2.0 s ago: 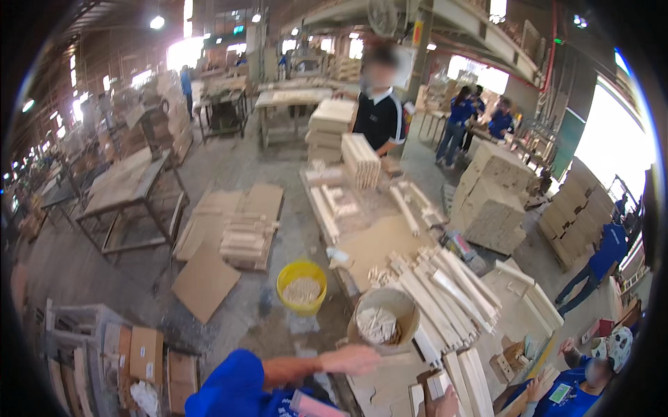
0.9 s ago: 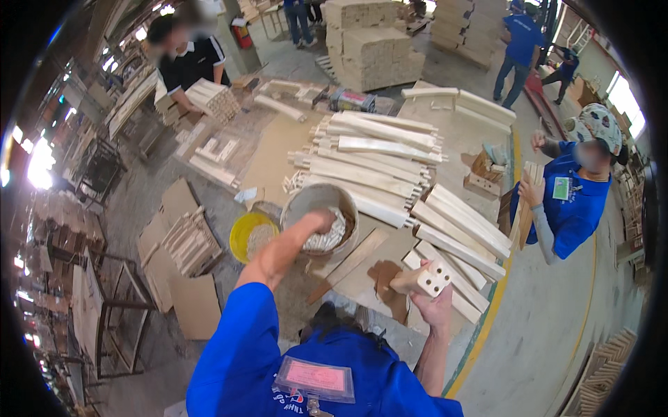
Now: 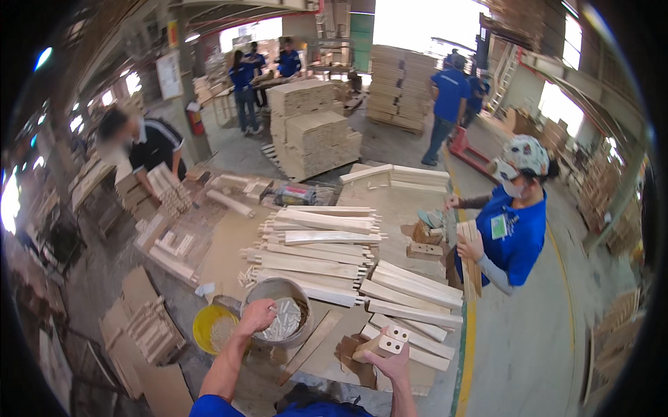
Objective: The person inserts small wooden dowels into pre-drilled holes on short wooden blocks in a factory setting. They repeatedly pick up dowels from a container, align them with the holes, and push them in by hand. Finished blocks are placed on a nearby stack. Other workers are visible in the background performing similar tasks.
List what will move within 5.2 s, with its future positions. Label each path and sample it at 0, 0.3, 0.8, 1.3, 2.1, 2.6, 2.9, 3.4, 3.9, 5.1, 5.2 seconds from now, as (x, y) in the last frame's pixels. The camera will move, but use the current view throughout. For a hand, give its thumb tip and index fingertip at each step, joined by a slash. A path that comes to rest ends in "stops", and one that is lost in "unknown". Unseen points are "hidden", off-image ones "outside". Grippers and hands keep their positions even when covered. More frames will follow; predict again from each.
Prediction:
pair of curved wooden blocks with drilled ends: (380, 346) (389, 339) (411, 348) (416, 366) (379, 341) (368, 342) (382, 348) (370, 339) (363, 339) (364, 344) (367, 346)
small wooden dowel: hidden hidden hidden hidden (363, 320) (377, 324) (384, 318) (392, 310) (382, 310) (403, 319) (400, 324)
left hand: (275, 310)/(276, 306) (292, 318)/(291, 316) (287, 325)/(288, 315) (302, 300)/(304, 296) (361, 316)/(361, 316) (380, 326)/(378, 323) (383, 341)/(382, 330) (353, 303)/(351, 294) (287, 329)/(288, 327) (301, 312)/(303, 310) (301, 311)/(302, 309)
right hand: (370, 349)/(389, 326) (385, 344)/(400, 325) (430, 343)/(439, 333) (442, 362)/(447, 355) (360, 355)/(371, 326) (354, 354)/(363, 329) (359, 356)/(367, 336) (365, 342)/(373, 316) (358, 341)/(365, 315) (366, 351)/(375, 321) (365, 352)/(375, 323)

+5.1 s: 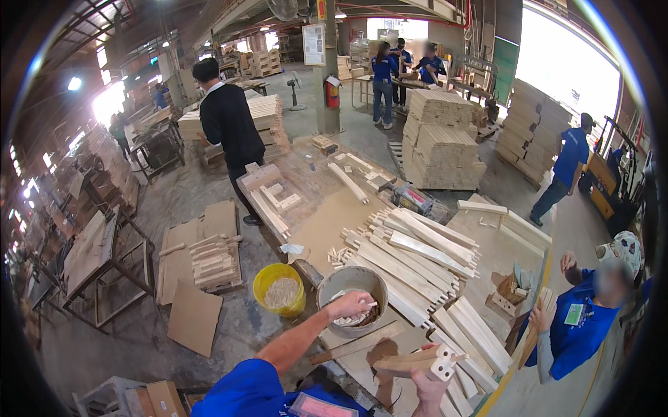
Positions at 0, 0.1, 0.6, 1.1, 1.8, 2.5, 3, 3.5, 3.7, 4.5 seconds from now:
small wooden dowel: (459, 358) (454, 361) (448, 367) (435, 358) (440, 346) (449, 341) (436, 340) hidden hidden hidden
small wooden dowel: (369, 304) (372, 304) (372, 290) (430, 340) (436, 339) (439, 336) (427, 334) hidden hidden hidden
small wooden dowel: hidden hidden hidden hidden hidden (383, 320) (423, 341) (425, 349) (432, 349) hidden
left hand: (372, 308)/(374, 308) (372, 307)/(374, 306) (374, 293)/(374, 290) (434, 342)/(431, 340) (430, 330)/(437, 323) (382, 312)/(387, 307) (424, 339)/(423, 336) (423, 351)/(429, 343) (429, 354)/(435, 347) (361, 306)/(361, 303)
right hand: (412, 371)/(435, 348) (410, 372)/(433, 350) (408, 375)/(431, 356) (401, 371)/(424, 351) (406, 360)/(426, 344) (411, 360)/(431, 339) (404, 356)/(424, 339) (404, 349)/(423, 340) (407, 350)/(429, 341) (413, 355)/(441, 339)

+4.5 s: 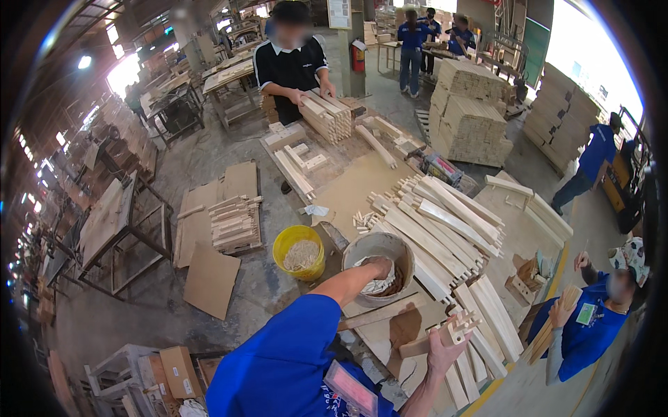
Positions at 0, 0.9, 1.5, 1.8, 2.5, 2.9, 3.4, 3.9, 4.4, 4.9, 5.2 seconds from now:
pair of curved wooden blocks with drilled ends: (433, 340) (436, 314) (433, 306) (425, 304) (457, 353) (467, 371) (461, 363) (459, 368) (481, 406) (480, 393) (459, 396)
flat wooden beating stick: (381, 313) (381, 313) hidden hidden (402, 310) (393, 321) (514, 232) (477, 362) (441, 307) (415, 325) (410, 299)
small wooden dowel: hidden (415, 268) (438, 305) hidden hidden hidden hidden hidden hidden hidden hidden
left hand: (384, 274)/(384, 271) (421, 273)/(426, 271) (438, 306)/(442, 299) (432, 301)/(433, 297) (369, 320)/(369, 305) (368, 337)/(369, 321) (420, 331)/(429, 315) (411, 342)/(426, 325) (391, 338)/(395, 325) (383, 337)/(382, 323) (389, 314)/(390, 306)
right hand: (434, 331)/(463, 317) (424, 319)/(449, 304) (416, 303)/(446, 298) (410, 303)/(438, 294) (443, 349)/(470, 332) (451, 366)/(480, 353) (447, 357)/(472, 348) (443, 359)/(468, 350) outside/(497, 404) (507, 413)/(505, 393) (485, 382)/(467, 362)

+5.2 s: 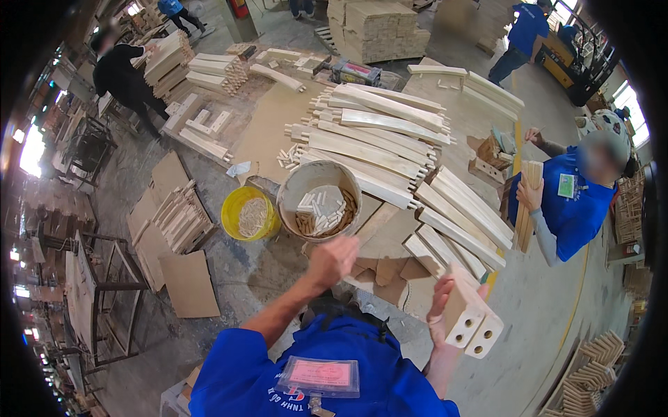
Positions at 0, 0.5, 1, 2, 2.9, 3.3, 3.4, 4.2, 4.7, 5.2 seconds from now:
pair of curved wooden blocks with drilled ends: (467, 311) (420, 254) (375, 232) (368, 238) (380, 238) (371, 237) (371, 238) (403, 236) (414, 232) (388, 231)
small wooden dowel: hidden hidden (364, 193) (363, 204) (387, 221) (371, 217) (371, 218) (422, 206) (433, 209) (399, 204)
small wooden dowel: hidden hidden hidden hidden hidden (359, 213) (358, 218) (392, 206) (419, 204) (376, 200)
left hand: (352, 246)/(350, 237) (346, 206)/(344, 200) (356, 186)/(359, 182) (358, 210)/(363, 195) (328, 207)/(331, 204) (352, 211)/(356, 207) (355, 208)/(355, 206) (390, 203)/(388, 199) (334, 227)/(335, 222) (327, 188)/(333, 187)
right hand: (488, 286)/(459, 273) (419, 250)/(398, 243) (407, 232)/(381, 225) (401, 235)/(372, 228) (413, 241)/(385, 229) (406, 237)/(376, 229) (406, 237)/(374, 230) (417, 234)/(399, 228) (420, 238)/(406, 227) (415, 237)/(388, 229)

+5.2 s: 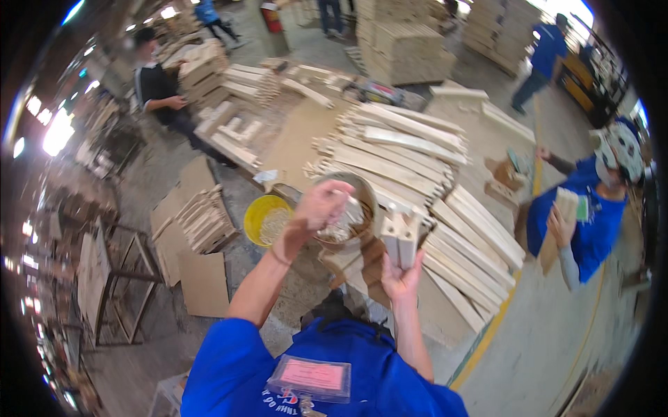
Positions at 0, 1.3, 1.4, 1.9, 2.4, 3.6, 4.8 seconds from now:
pair of curved wooden blocks with drilled ends: (401, 243) (391, 233) (400, 236) (402, 238) (388, 231) (485, 238) (384, 141)
flat wooden beating stick: (353, 260) (353, 260) (353, 260) (353, 260) (353, 260) (378, 247) (236, 150)
small wooden dowel: (413, 218) (395, 200) (411, 205) (419, 216) hidden hidden hidden
small wooden dowel: (391, 213) (372, 198) (389, 201) (396, 207) hidden hidden hidden
small wooden dowel: (348, 198) (368, 194) (380, 196) (389, 216) hidden hidden hidden
small wooden dowel: hidden hidden hidden hidden (391, 214) (496, 235) hidden
left hand: (346, 194)/(352, 194) (380, 197)/(369, 199) (386, 203)/(381, 204) (336, 228)/(338, 225) (389, 211)/(388, 204) (366, 271)/(361, 257) (252, 198)/(245, 192)
right hand: (426, 251)/(401, 241) (420, 242)/(392, 231) (424, 244)/(397, 231) (429, 250)/(404, 234) (422, 244)/(392, 231) (507, 240)/(485, 224) (395, 160)/(404, 140)

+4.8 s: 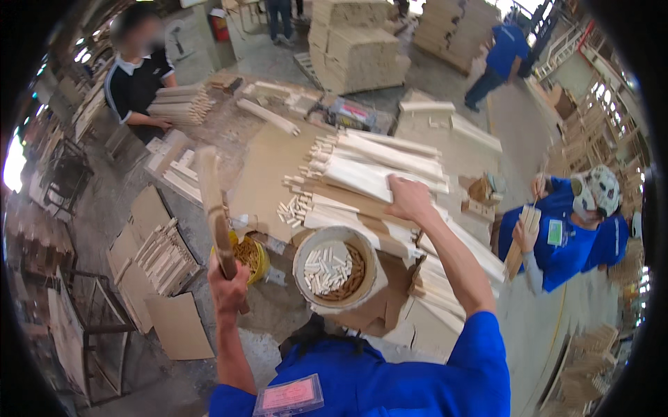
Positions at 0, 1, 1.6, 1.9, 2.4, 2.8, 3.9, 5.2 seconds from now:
pair of curved wooden blocks with drilled ends: (371, 182) (381, 195) stops
flat wooden beating stick: (219, 224) (389, 302) stops
pair of curved wooden blocks with drilled ends: hidden (449, 294) (434, 291) (478, 313) (408, 319) (399, 324) (413, 308) (388, 307)
left hand: (242, 270)/(233, 263) (366, 324)/(363, 307) (330, 249)/(326, 249) (326, 254)/(327, 251) (412, 312)/(417, 303) (411, 324)/(412, 322) (335, 270)/(332, 269) (420, 303)/(414, 298)
right hand: (384, 203)/(391, 180) (423, 294)/(429, 278) (437, 302)/(448, 282) (469, 329)/(488, 301) (392, 333)/(407, 301) (384, 332)/(397, 303) (391, 320)/(410, 291) (373, 313)/(385, 282)

